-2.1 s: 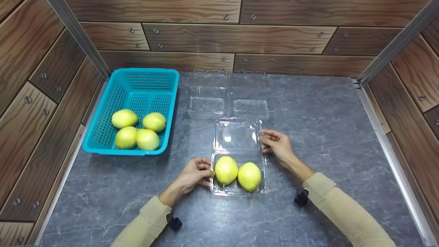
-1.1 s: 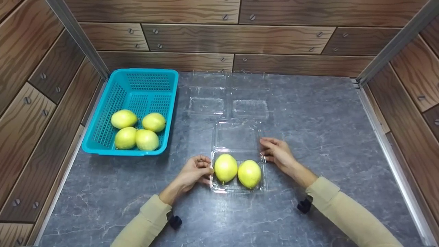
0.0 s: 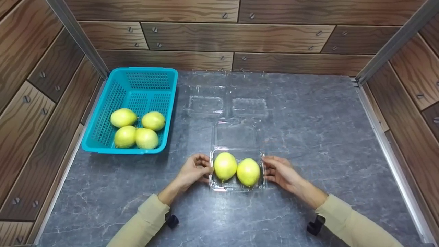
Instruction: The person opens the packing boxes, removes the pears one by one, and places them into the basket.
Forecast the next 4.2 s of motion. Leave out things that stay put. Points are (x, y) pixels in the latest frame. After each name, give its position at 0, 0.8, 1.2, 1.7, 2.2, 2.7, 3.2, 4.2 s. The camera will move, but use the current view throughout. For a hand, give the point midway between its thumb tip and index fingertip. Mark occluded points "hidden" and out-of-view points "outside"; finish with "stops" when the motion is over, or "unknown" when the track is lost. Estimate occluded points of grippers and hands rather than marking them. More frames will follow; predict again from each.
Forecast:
yellow-green pear: (225, 166) (225, 166) (225, 166) (227, 167) (228, 167) (228, 167) (225, 164) (176, 149)
left hand: (220, 168) (222, 166) (227, 170) (232, 174) (236, 176) (238, 176) (234, 172) (188, 158)

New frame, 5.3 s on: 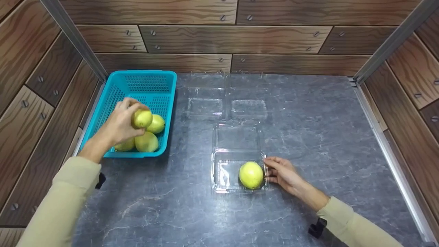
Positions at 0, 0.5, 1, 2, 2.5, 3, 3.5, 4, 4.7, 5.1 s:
yellow-green pear: (141, 118) (143, 107) (141, 106) (140, 105) (142, 108) (137, 106) stops
left hand: (155, 124) (157, 112) (155, 111) (154, 109) (155, 109) (160, 102) (192, 111) (227, 141) (252, 173) (255, 181)

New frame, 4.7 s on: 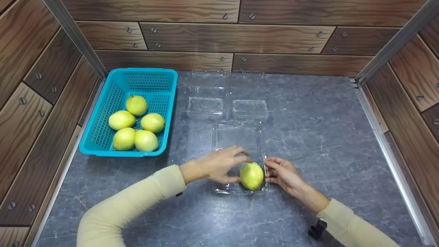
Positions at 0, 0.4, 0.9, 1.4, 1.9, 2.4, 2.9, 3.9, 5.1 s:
yellow-green pear: (251, 176) (251, 176) (252, 177) (251, 177) (247, 172) (235, 155) (215, 140) (166, 101) (158, 102)
left hand: (253, 174) (255, 182) (259, 183) (259, 183) (253, 178) (242, 163) (224, 148) (178, 107) (170, 106)

